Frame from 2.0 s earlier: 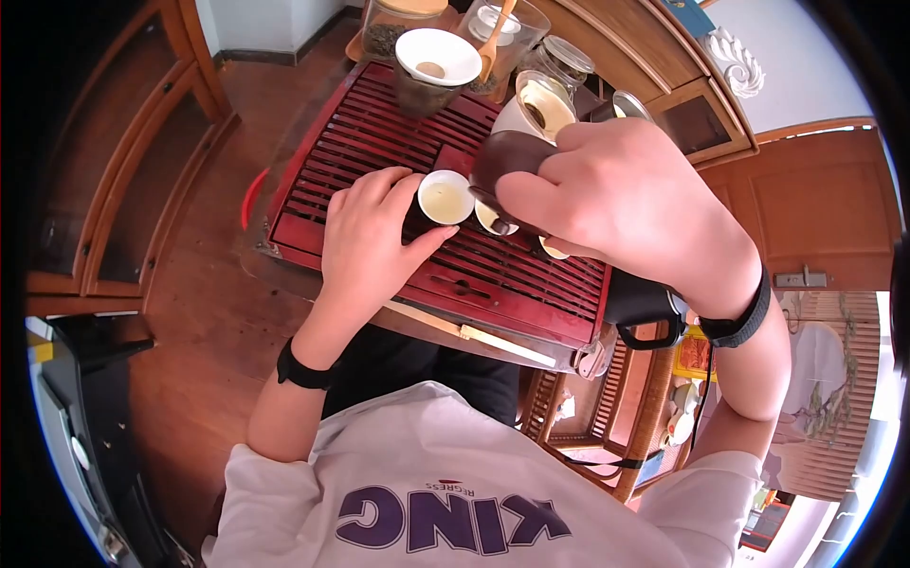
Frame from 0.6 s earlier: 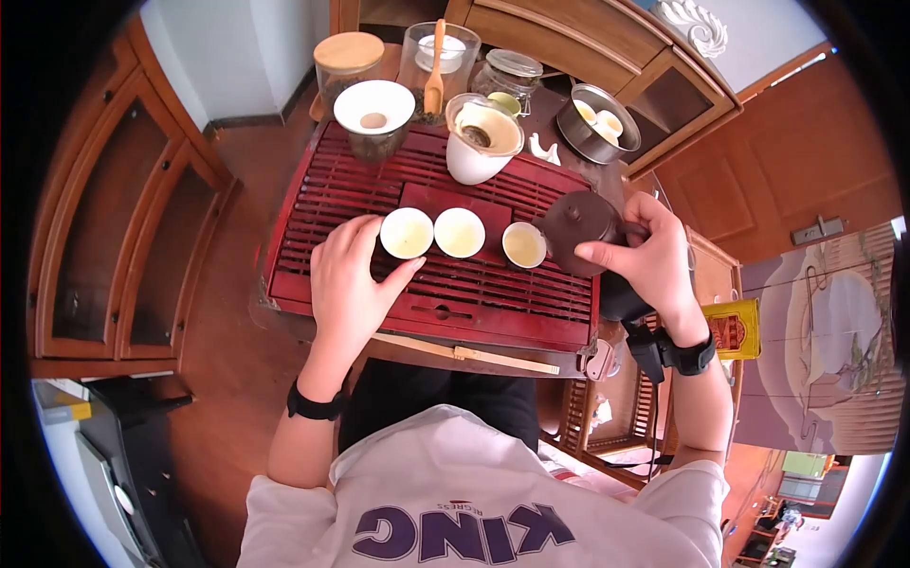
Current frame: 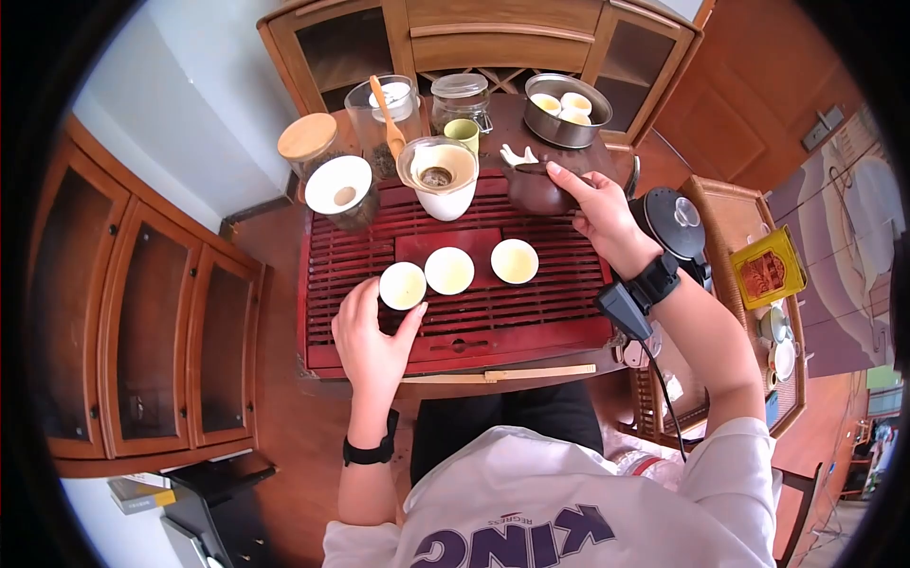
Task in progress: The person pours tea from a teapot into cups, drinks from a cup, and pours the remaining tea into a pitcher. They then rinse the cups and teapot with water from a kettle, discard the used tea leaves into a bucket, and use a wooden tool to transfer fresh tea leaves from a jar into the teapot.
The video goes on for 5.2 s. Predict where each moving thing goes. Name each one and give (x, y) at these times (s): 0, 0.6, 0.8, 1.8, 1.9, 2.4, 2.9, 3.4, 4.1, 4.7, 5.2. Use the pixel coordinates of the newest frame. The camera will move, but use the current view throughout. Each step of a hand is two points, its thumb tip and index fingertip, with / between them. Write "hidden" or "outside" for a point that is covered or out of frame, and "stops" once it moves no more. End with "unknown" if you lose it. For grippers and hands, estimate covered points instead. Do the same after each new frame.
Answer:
brown clay teapot: (542, 187) (524, 199) (530, 201) (539, 217) stops
brown clay teapot lid: (540, 168) (526, 183) (531, 187) (544, 197) (539, 196) (550, 191) (603, 267) (557, 195) (538, 204) (547, 204) (547, 204)
small teacup, white inside: (402, 287) (401, 288) (401, 289) (399, 288) (398, 289) (395, 289) (392, 288) (390, 289) (392, 290) (400, 288) (384, 288)
right hand: (549, 164)/(564, 180) (529, 199)/(550, 208) (536, 214)/(571, 224) (544, 206)/(551, 195) (542, 204)/(548, 196) (559, 190)/(559, 185) (618, 264)/(611, 258) (565, 199)/(568, 194) (544, 204)/(547, 200) (518, 296)/(550, 243) (507, 287)/(531, 241)

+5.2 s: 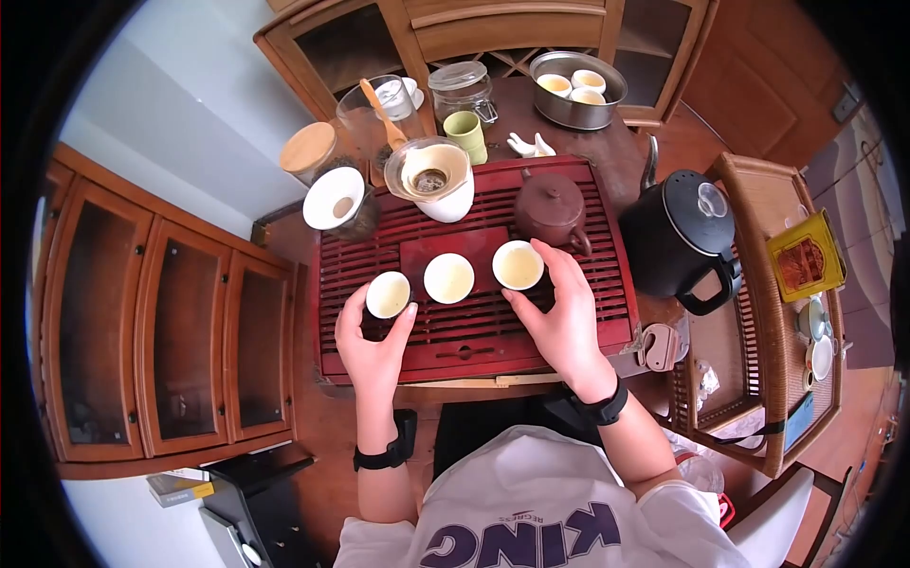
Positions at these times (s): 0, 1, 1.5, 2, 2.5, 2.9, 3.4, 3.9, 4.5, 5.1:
small teacup, white inside: (388, 297) (417, 274) (422, 271) (370, 296) (388, 297) stops
small teacup, white inside: (518, 266) (518, 269) (517, 269) (519, 271) (519, 273) (517, 276) (469, 180) (437, 157) (397, 171) (506, 277)
left hand: (411, 309)/(377, 283) (419, 298)/(399, 254) (409, 289)/(415, 251) (395, 302)/(352, 282) (414, 307)/(372, 286) (415, 309)/(368, 285) stops
right hand: (511, 292)/(534, 241) (512, 295)/(532, 244) (511, 295)/(532, 246) (510, 295)/(535, 248) (510, 296)/(534, 250) (507, 300)/(536, 253) (467, 217)/(490, 152) (449, 180)/(454, 123) (453, 171)/(399, 141) (512, 297)/(534, 232)

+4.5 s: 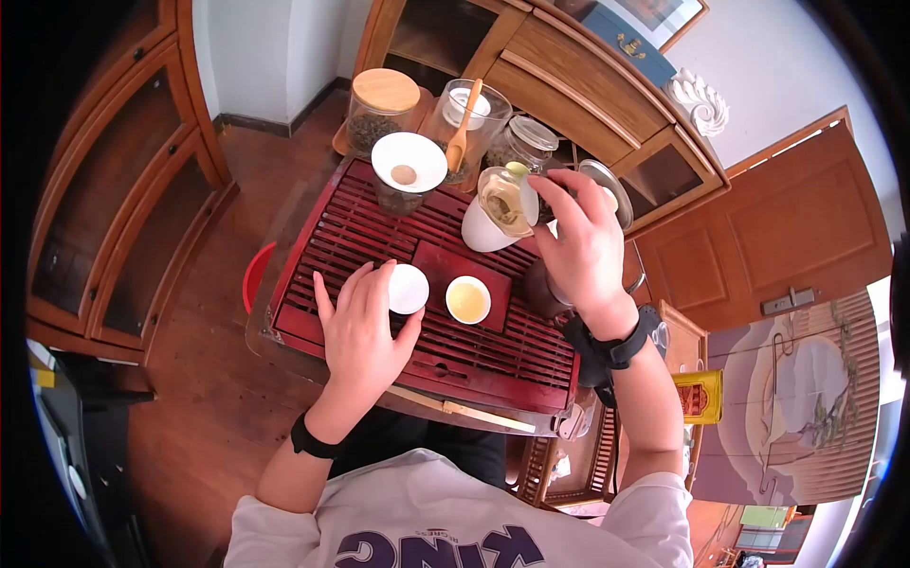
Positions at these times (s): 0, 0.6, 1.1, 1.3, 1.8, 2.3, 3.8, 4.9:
small teacup, white inside: (468, 300) (468, 300) (468, 300) (468, 300) (466, 301) (557, 230) (499, 301) (460, 333)
small teacup, white inside: (535, 203) (531, 325) (518, 328) stops
right hand: (542, 225)/(540, 179) (511, 341)/(554, 300) (501, 346)/(534, 299) (497, 337)/(532, 284) (456, 328)/(476, 272) (525, 251)/(561, 212) (492, 327)/(510, 272) (457, 362)/(485, 317)

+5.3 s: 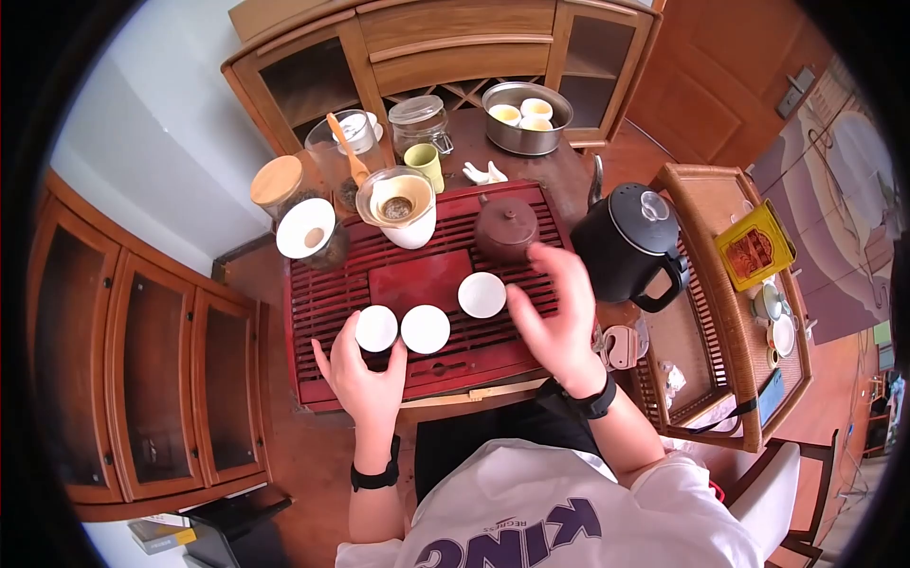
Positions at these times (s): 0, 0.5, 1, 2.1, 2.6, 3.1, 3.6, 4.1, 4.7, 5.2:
brown clay teapot: (506, 230) (506, 230) (505, 231) (506, 234) (504, 233) (501, 233) (506, 229) (510, 211) (285, 293) (252, 320)
brown clay teapot lid: (508, 219) (508, 219) (508, 221) (506, 223) (510, 221) (511, 220) (514, 213) (526, 188) (292, 269) (266, 308)
glass pitcher with white strainer: (311, 234) (311, 234) (311, 234) (307, 274) (302, 281) (300, 281) (307, 280) (310, 318) (301, 325) (299, 327)
left hand: (397, 340)/(359, 313) (396, 339)/(360, 312) (343, 348)/(276, 288) (328, 298)/(298, 252) (321, 298)/(287, 257) (322, 291)/(285, 259) (329, 305)/(285, 269) (338, 343)/(291, 311) (333, 344)/(271, 306) (332, 348)/(273, 306)
right hand: (507, 297)/(528, 254) (517, 272)/(538, 218) (515, 251)/(528, 208) (513, 252)/(527, 207) (506, 253)/(523, 204) (504, 251)/(521, 194) (507, 233)/(520, 197) (526, 220)/(536, 167) (321, 304)/(290, 237) (297, 324)/(254, 283)

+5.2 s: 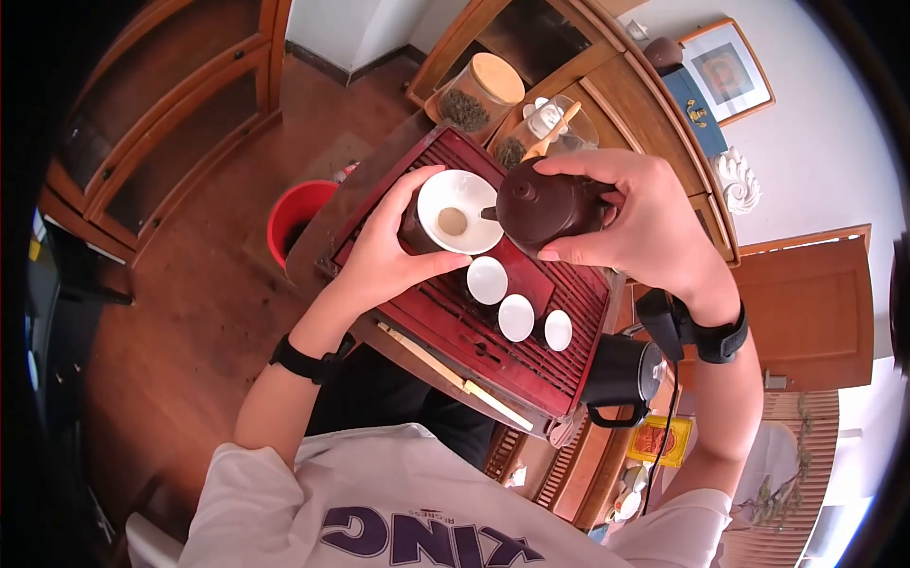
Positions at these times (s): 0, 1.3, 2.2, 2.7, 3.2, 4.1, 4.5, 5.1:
brown clay teapot: (549, 207) (533, 189) (573, 160) (590, 172) (592, 184) (563, 181) (553, 178) (549, 180)
brown clay teapot lid: (533, 200) (518, 206) (538, 188) (550, 199) (554, 214) (540, 170) (531, 174) (530, 181)
right hand: (551, 249)/(544, 171) (565, 234)/(523, 187) (605, 224)/(588, 200) (623, 253)/(583, 219) (624, 263)/(580, 234) (556, 200)/(553, 153) (552, 206)/(549, 158) (568, 211)/(576, 154)

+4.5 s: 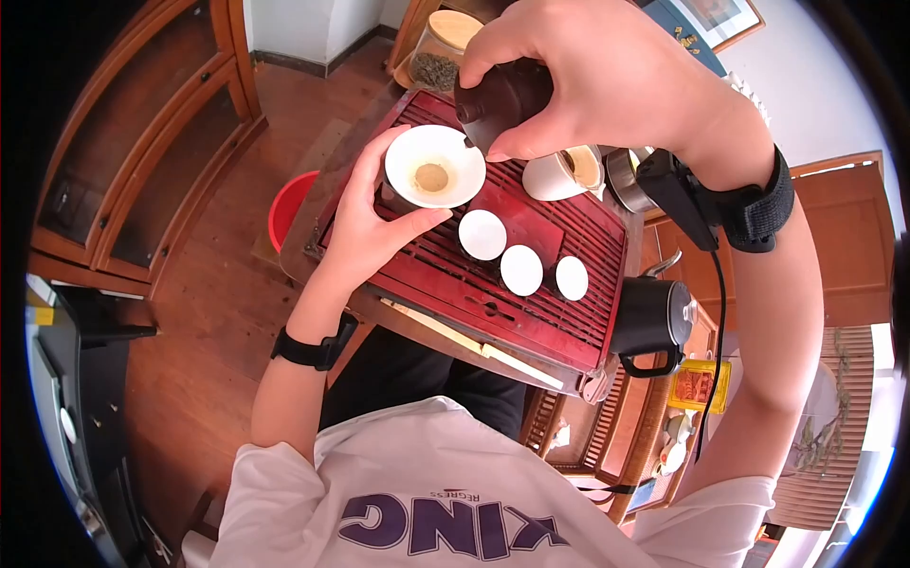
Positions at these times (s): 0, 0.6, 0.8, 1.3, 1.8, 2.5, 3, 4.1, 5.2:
brown clay teapot: (509, 104) (504, 107) (504, 108) (494, 112) (440, 102) (445, 106) (478, 125) (500, 83) (495, 94)
brown clay teapot lid: (483, 105) (483, 112) (484, 114) (478, 138) (456, 172) (459, 162) (469, 151) (495, 136) (490, 148)
right hand: (514, 134)/(501, 84) (536, 137)/(527, 72) (536, 137)/(522, 77) (511, 116)/(506, 89) (485, 150)/(484, 126) (503, 158)/(468, 126) (520, 160)/(464, 116) (532, 127)/(526, 107) (531, 142)/(521, 123)

